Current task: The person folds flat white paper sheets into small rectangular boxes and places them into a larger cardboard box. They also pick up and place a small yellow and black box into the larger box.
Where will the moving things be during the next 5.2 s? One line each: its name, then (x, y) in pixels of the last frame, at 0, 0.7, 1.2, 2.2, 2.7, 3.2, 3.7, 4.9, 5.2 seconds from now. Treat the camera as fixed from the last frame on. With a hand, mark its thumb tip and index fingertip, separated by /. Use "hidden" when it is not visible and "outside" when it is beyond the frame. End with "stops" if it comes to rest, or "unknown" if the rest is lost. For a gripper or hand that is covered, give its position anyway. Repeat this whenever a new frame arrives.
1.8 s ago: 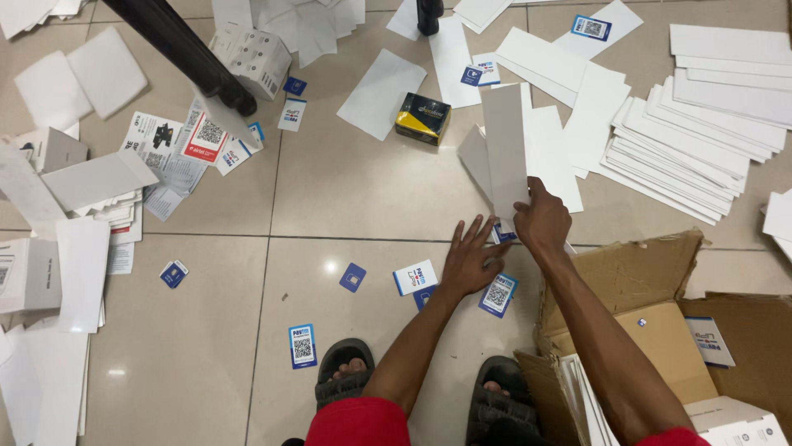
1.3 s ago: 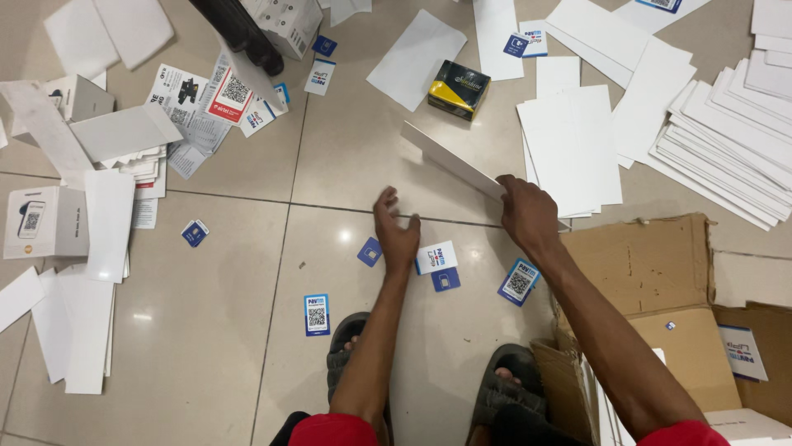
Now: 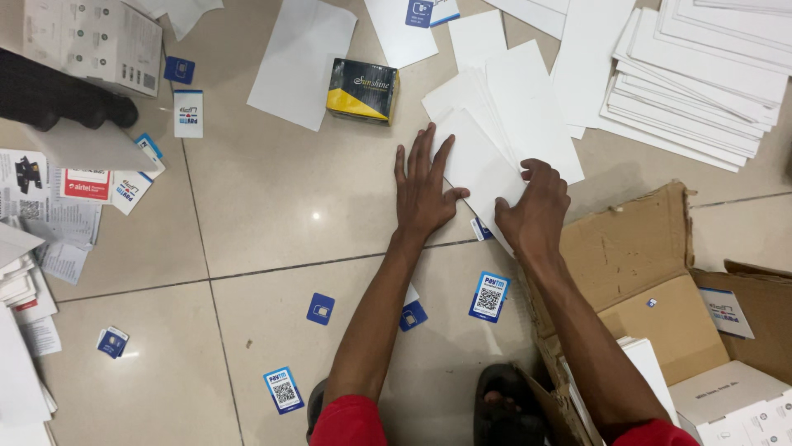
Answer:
stack of white paper sheets: (480, 167) (383, 240) (421, 194) (435, 190) (701, 329) outside outside (617, 348) (617, 348)
left hand: (468, 194)/(448, 136) (371, 230)/(332, 195) (362, 205)/(332, 177) (347, 202)/(342, 191) (521, 233)/(532, 214) (657, 369)/(668, 351) (640, 370)/(659, 347) (526, 189)/(496, 137) (530, 191)/(502, 135)
right hand: (501, 202)/(526, 164) (445, 247)/(441, 226) (494, 194)/(513, 163) (521, 183)/(516, 160) (686, 331)/(684, 316) outside outside (536, 124)/(578, 103) (541, 111)/(569, 118)

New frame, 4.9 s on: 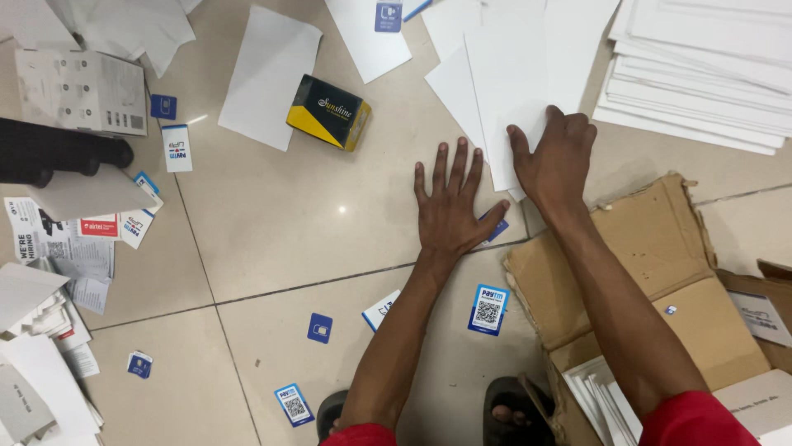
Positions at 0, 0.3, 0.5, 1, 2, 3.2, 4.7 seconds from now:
stack of white paper sheets: (514, 99) (515, 108) (528, 98) (524, 114) (543, 88) (499, 61) (478, 159)
left hand: (506, 203)/(471, 151) (510, 205)/(476, 149) (504, 215)/(481, 154) (500, 221)/(489, 156) (471, 95)/(434, 60) (472, 110)/(478, 106) (432, 197)/(395, 159)
right hand: (512, 133)/(554, 108) (514, 120)/(549, 122) (499, 144)/(552, 133) (502, 145)/(530, 139) (540, 116)/(560, 80) (478, 66)/(527, 38) (531, 170)/(559, 147)

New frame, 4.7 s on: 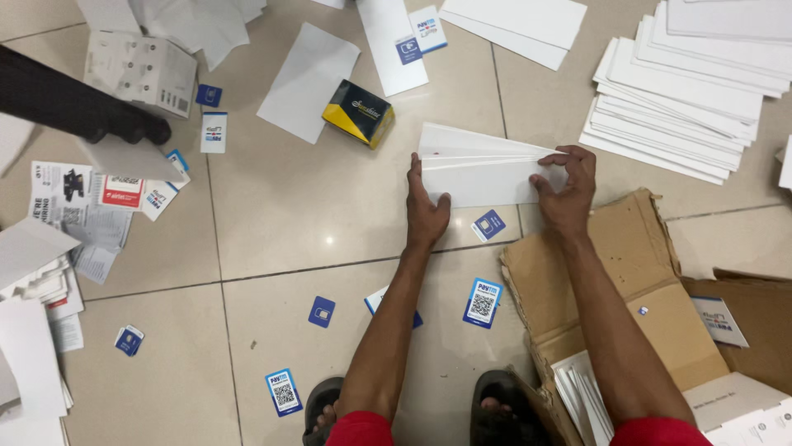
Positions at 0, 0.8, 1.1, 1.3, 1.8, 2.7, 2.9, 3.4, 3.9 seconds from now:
stack of white paper sheets: (485, 170) (524, 209) (632, 325) (646, 410) (649, 421) (626, 385) (626, 385) (626, 385) hidden
white Paytm UPI card: (376, 301) (376, 301) (376, 301) (376, 301) (376, 301) (376, 301) (381, 298) (364, 268) (259, 211)
blue SIM card: (416, 320) (416, 320) (416, 320) (416, 320) (416, 320) (416, 320) (405, 313) (376, 295) (263, 236)
blue Paytm QR card: (483, 302) (483, 302) (483, 302) (483, 302) (483, 302) (480, 264) (456, 285) stops
left hand: (444, 194)/(418, 156) (459, 214)/(452, 199) (594, 289)/(600, 259) (641, 360)/(652, 334) (632, 381)/(641, 357) (480, 284)/(487, 273) (434, 288)/(416, 260) (382, 277)/(358, 246) (238, 189)/(194, 172)
right hand: (532, 178)/(557, 158) (623, 227)/(652, 203) (739, 396)/(766, 381) outside outside (569, 393)/(573, 368) (511, 381)/(503, 329) (441, 310)/(406, 261) (306, 210)/(269, 165)

